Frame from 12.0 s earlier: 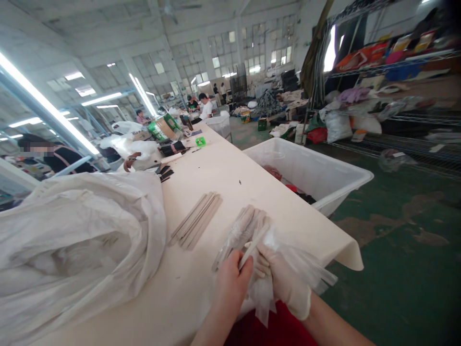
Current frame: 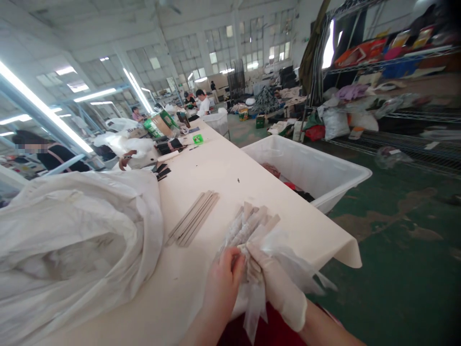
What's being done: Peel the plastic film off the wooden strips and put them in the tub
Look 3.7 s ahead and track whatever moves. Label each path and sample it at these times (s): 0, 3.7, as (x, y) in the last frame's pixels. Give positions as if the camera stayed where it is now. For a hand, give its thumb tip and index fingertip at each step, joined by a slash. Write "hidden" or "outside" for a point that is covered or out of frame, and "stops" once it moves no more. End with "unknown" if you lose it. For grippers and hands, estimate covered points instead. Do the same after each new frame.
left hand: (233, 256)/(235, 255) (228, 263)/(229, 256)

